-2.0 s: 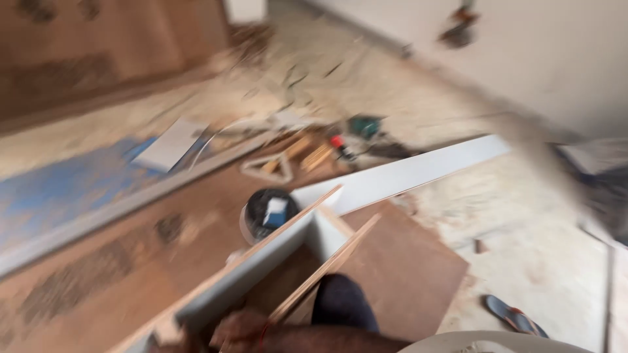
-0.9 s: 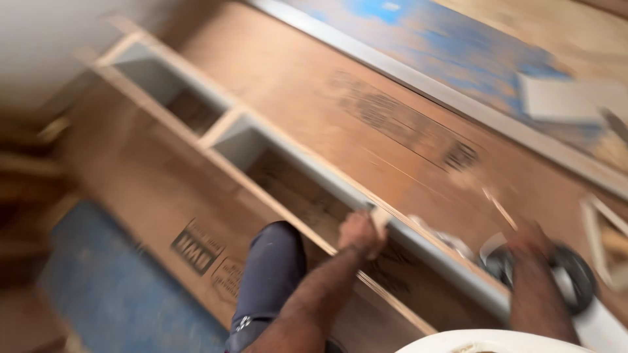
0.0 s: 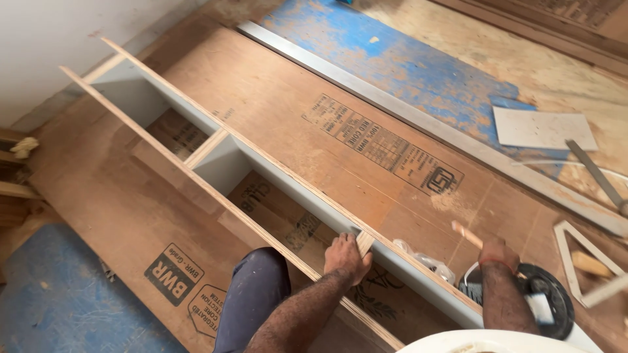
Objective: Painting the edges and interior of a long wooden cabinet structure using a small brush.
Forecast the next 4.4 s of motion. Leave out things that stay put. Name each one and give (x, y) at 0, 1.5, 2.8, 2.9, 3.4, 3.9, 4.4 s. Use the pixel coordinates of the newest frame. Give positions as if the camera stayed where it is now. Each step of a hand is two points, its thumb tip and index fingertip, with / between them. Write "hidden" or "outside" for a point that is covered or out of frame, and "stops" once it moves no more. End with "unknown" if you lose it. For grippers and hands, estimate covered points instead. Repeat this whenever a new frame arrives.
thin wooden applicator stick (small brush): (473, 238) (534, 248) (483, 190) (483, 190) (464, 245) (462, 261) (517, 252)
round black bucket lid with blue and white packet: (539, 302) (495, 244) (430, 186) (411, 187) stops
right hand: (487, 252)/(489, 248) (530, 262)/(545, 267) (469, 207)/(475, 210) (459, 204)/(464, 208) (473, 252)/(450, 244) (464, 281)/(458, 279) (531, 259)/(528, 258)

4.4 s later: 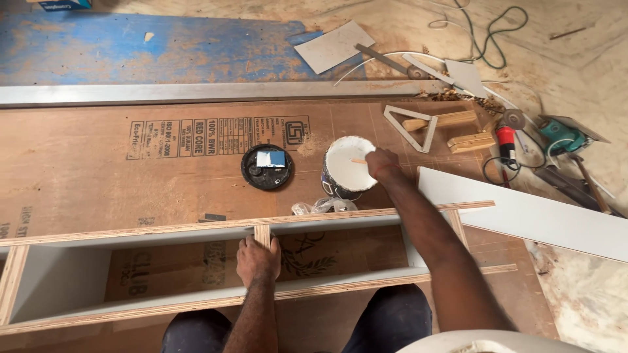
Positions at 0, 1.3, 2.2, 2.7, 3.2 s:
thin wooden applicator stick (small brush): (363, 162) (373, 157) (513, 225) (491, 221) (459, 220)
left hand: (275, 241)/(253, 243) (272, 245)/(249, 247) (261, 212)/(244, 217) (258, 213)/(245, 213) (266, 216)/(246, 222)
right hand: (373, 161)/(371, 161) (377, 178)/(376, 167) (513, 239)/(519, 231) (497, 238)/(497, 226) (465, 244)/(464, 228)

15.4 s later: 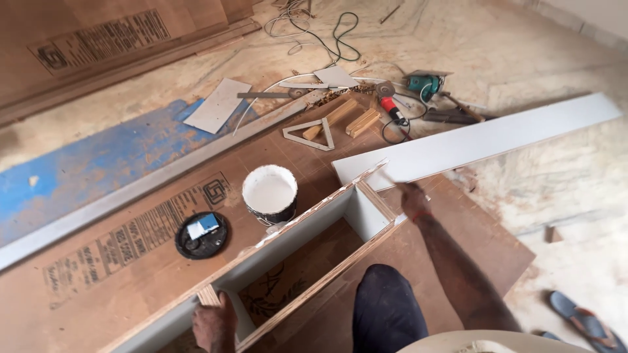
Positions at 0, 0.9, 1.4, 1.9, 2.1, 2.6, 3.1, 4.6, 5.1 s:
thin wooden applicator stick (small brush): (392, 181) (368, 198) (331, 218) (317, 226) (274, 263) (379, 182) (395, 176) (399, 176) (415, 186)
right hand: (405, 193)/(397, 182) (377, 215)/(369, 204) (351, 231)/(340, 220) (330, 243)/(320, 228) (292, 277)/(283, 264) (392, 196)/(385, 185) (407, 189)/(404, 178) (414, 188)/(405, 181) (417, 190)/(417, 182)

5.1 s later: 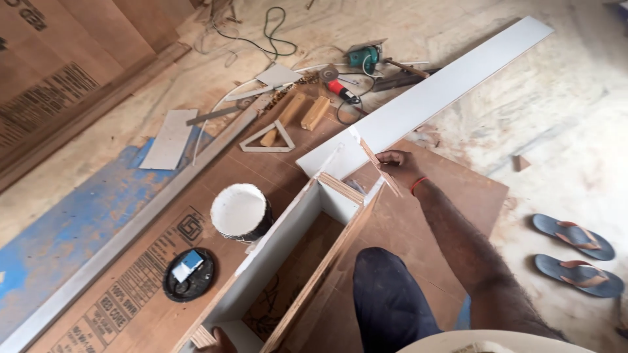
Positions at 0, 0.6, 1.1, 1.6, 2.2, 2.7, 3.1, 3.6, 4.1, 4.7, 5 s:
thin wooden applicator stick (small brush): (376, 163) (359, 158) (356, 161) (337, 181) (327, 193) (333, 187) (333, 180) (325, 190) (323, 207) (332, 188) (339, 176)
right hand: (379, 166)/(377, 158) (376, 168)/(370, 162) (370, 164)/(363, 160) (355, 188)/(348, 183) (345, 202)/(337, 199) (344, 208)/(341, 204) (346, 194)/(340, 187) (341, 207)/(336, 199) (341, 223)/(335, 216) (349, 191)/(343, 184) (352, 182)/(344, 178)

